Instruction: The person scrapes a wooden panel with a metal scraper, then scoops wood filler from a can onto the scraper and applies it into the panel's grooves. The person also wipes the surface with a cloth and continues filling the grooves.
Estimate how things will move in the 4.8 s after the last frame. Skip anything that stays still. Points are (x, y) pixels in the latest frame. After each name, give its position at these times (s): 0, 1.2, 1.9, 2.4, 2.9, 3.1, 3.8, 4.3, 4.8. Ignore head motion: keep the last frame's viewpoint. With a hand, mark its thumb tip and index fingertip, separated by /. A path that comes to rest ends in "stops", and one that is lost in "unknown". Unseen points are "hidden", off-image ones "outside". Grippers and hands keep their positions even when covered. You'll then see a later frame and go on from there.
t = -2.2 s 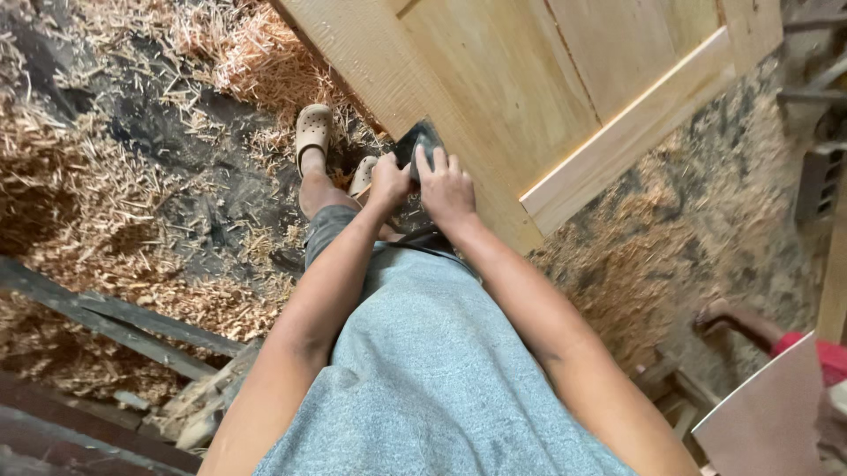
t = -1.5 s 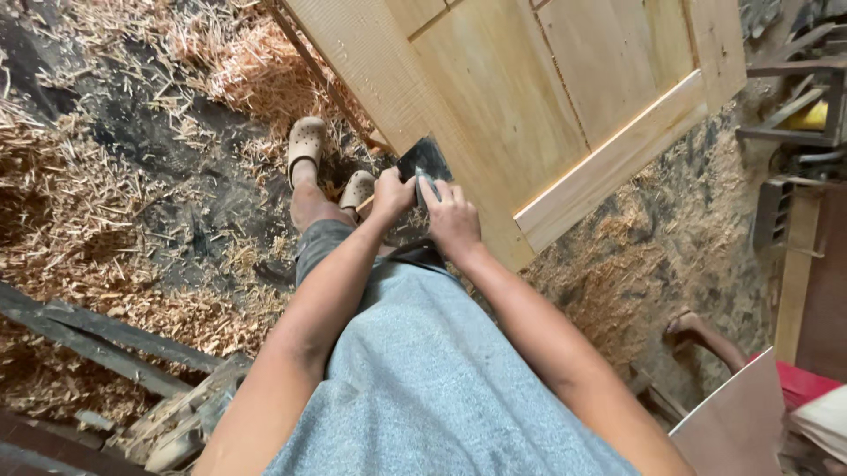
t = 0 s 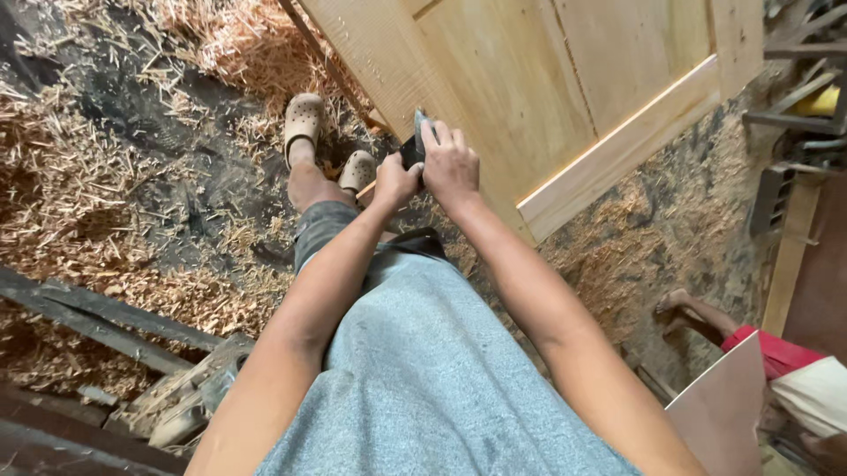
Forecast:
wide dark metal scraper: (412, 151) (408, 155) (416, 167) (425, 162) (422, 159) (431, 148) (365, 187) (432, 215) (400, 205)
smaller gray metal scraper: (421, 130) (430, 148) (462, 186) (431, 195) (429, 179) (436, 160) (449, 166) (473, 169) (430, 209)
left hand: (421, 169)/(413, 170) (408, 163)/(402, 161) (395, 176)/(397, 171) (413, 181)/(411, 191) (410, 180)/(415, 184) (414, 180)/(417, 186) (349, 200)/(358, 192) (423, 200)/(431, 197) (393, 184)/(399, 179)
right hand: (431, 160)/(430, 132) (442, 166)/(435, 139) (476, 201)/(469, 169) (442, 208)/(442, 185) (436, 193)/(442, 171) (436, 179)/(444, 157) (462, 179)/(459, 161) (497, 140)/(465, 165) (441, 166)/(423, 177)

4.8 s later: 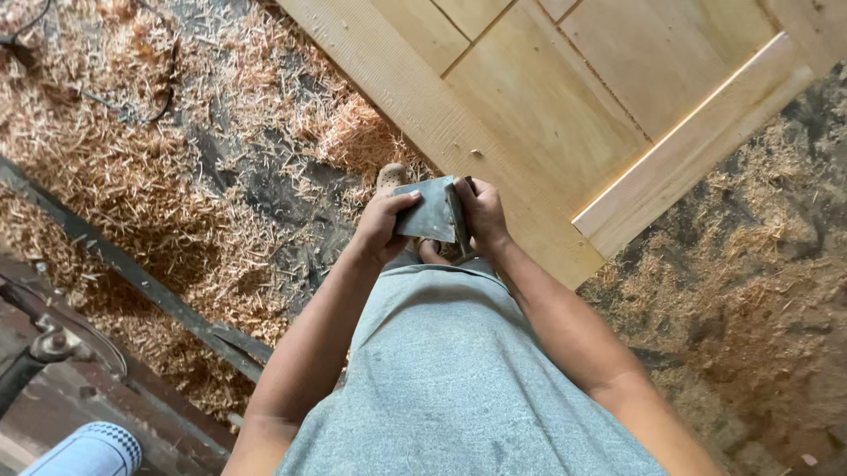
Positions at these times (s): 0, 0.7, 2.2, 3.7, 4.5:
wide dark metal scraper: (426, 210) (372, 214) (343, 205) (314, 185) (331, 168)
smaller gray metal scraper: (458, 216) (506, 167) (382, 177) (322, 196) (307, 216)
left hand: (416, 192)/(424, 189) (361, 202)/(371, 199) (332, 198)/(340, 195) (306, 180)/(304, 172) (352, 150)/(356, 168)
right hand: (460, 175)/(450, 190) (519, 146)/(526, 157) (386, 185)/(377, 173) (351, 201)/(339, 188) (343, 231)/(316, 223)

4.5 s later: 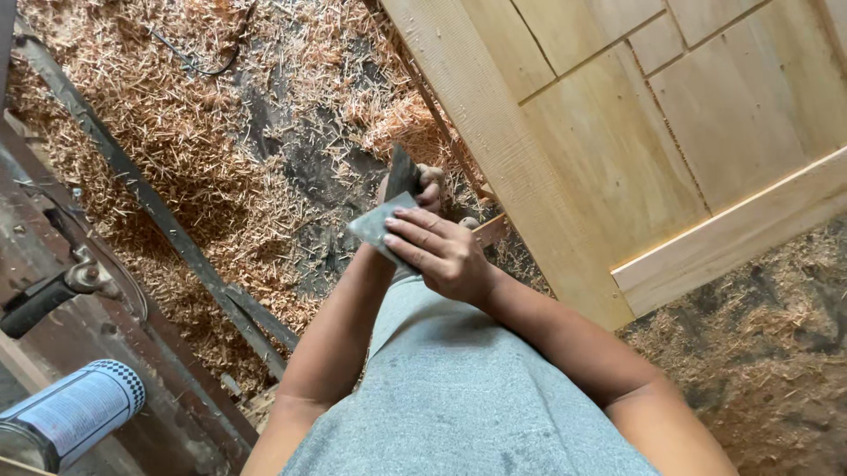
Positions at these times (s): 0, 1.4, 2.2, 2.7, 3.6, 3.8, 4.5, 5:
wide dark metal scraper: (401, 175) (488, 213) (468, 176) (478, 216) (468, 211) (467, 209) (490, 223) (508, 212)
smaller gray metal scraper: (384, 226) (524, 158) (498, 242) (519, 200) (511, 207) (510, 220) (539, 207) (548, 208)
left hand: (425, 161)/(426, 180) (473, 198)/(479, 187) (457, 160)/(459, 157) (469, 199)/(468, 194) (456, 198)/(454, 198) (460, 192)/(457, 193) (488, 209)/(482, 207) (501, 196)/(498, 195)
right hand: (413, 247)/(392, 235) (531, 124)/(504, 157) (502, 186)/(475, 203) (508, 155)/(489, 175) (501, 177)/(481, 191) (497, 186)/(478, 195) (532, 186)/(500, 182) (507, 219)/(494, 186)

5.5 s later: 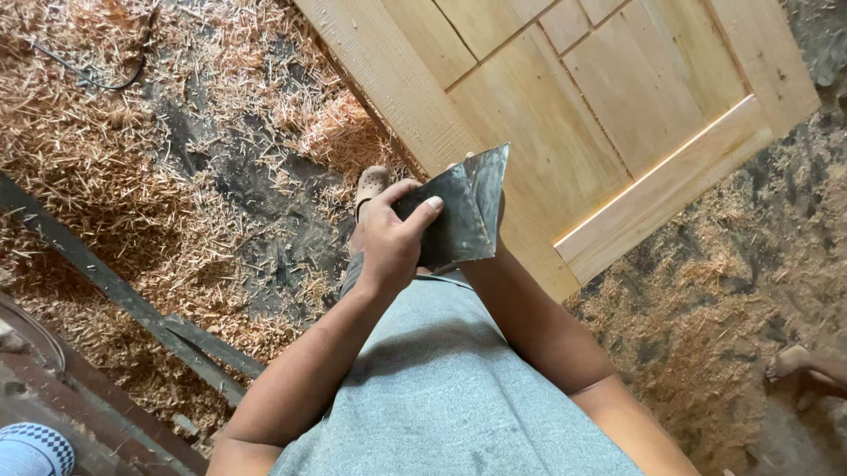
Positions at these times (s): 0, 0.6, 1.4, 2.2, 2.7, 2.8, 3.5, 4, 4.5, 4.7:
wide dark metal scraper: (447, 219) (400, 207) (371, 184) (325, 190) (358, 213) (382, 233) (498, 377) (340, 257) (275, 277) (233, 278)
smaller gray metal scraper: (488, 189) (468, 173) (400, 189) (393, 174) (357, 178) (393, 150) (388, 154) (377, 187) (312, 266) (322, 227)
left hand: (440, 204)/(440, 202) (403, 189)/(405, 185) (373, 207)/(373, 196) (315, 196)/(315, 183) (355, 185)/(370, 196) (375, 203)/(386, 205) (499, 414)/(495, 415) (328, 234)/(325, 215) (262, 274)/(254, 266) (221, 289)/(218, 271)
right hand: (467, 167)/(454, 179) (475, 120)/(510, 150) (395, 177)/(398, 178) (402, 189)/(397, 169) (376, 210)/(363, 184) (406, 156)/(402, 144) (393, 160)/(398, 163) (372, 187)/(388, 174) (329, 257)/(320, 258) (322, 229)/(324, 229)

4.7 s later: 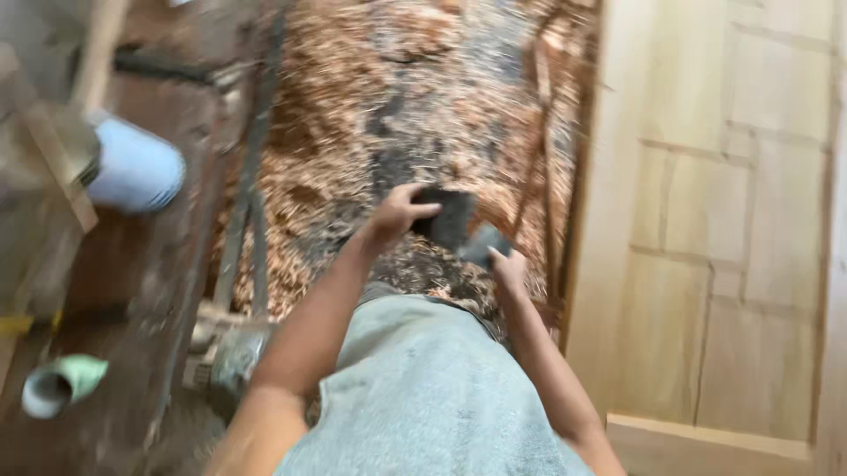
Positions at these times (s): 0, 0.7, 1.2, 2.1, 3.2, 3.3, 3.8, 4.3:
wide dark metal scraper: (443, 216) (234, 265) (204, 313) (302, 189) (565, 128) (577, 118) (605, 41) (570, 13)
smaller gray metal scraper: (486, 245) (209, 260) hidden hidden (568, 112) (579, 104) (600, 25) outside
white and red wood filler can: (112, 161) (112, 161) (100, 166) (484, 193) (667, 270) (677, 237) (723, 47) outside
round metal can lid: (46, 143) (46, 143) (29, 146) (493, 187) (717, 266) (731, 229) (776, 17) outside
flat wooden stirring stick: (46, 139) (46, 139) (44, 144) (502, 161) (709, 274) (723, 239) (777, 28) outside
left hand: (434, 214)/(437, 203) (224, 270)/(234, 263) (195, 321)/(199, 315) (292, 185)/(299, 181) (568, 122)/(561, 126) (579, 113)/(573, 118) (604, 33)/(599, 39) (568, 4)/(565, 10)
right hand: (486, 245)/(483, 247) (224, 183)/(250, 200) (9, 202)/(7, 92) (436, 209)/(509, 151) (669, 240)/(755, 261) (682, 206)/(768, 228) (714, 23)/outside outside

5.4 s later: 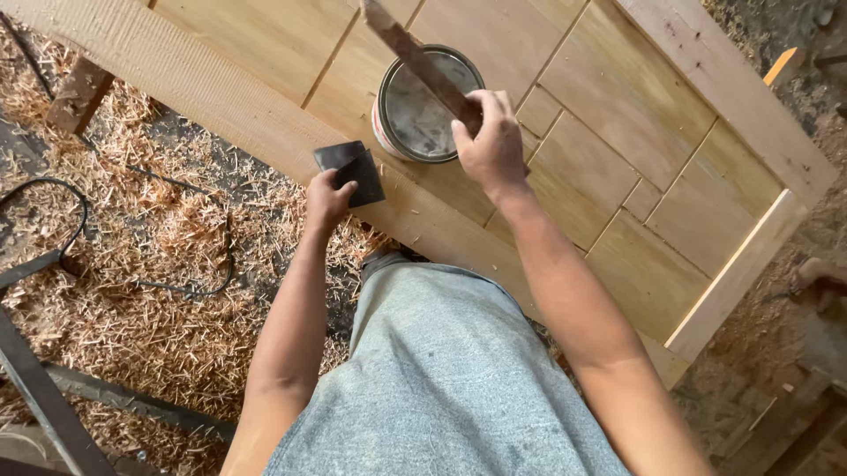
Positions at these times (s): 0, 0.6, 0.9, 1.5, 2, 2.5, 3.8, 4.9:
wide dark metal scraper: (357, 180) (367, 200) (387, 207) (416, 214) (391, 187) (402, 189) (357, 189) (398, 101)
smaller gray metal scraper: (337, 159) (350, 178) (367, 181) (407, 199) (427, 220) (450, 229) stops
round metal can lid: (431, 103) (432, 108) (507, 128) (626, 303) (654, 382) (637, 355) hidden hidden
flat wooden stirring stick: (443, 87) (499, 65) (588, 127) (654, 341) (684, 363) (628, 317) (512, 127) (552, 156)
left hand: (353, 184)/(347, 178) (362, 200)/(347, 190) (380, 205)/(368, 198) (405, 226)/(395, 209) (405, 220)/(389, 214) (417, 224)/(408, 214) (357, 175)/(358, 170) (374, 83)/(391, 89)
right hand: (455, 121)/(469, 97) (481, 106)/(494, 102) (558, 143)/(562, 146) (630, 331)/(634, 336) (671, 384)/(677, 384) (614, 334)/(616, 337) (462, 120)/(462, 119) (591, 203)/(593, 180)

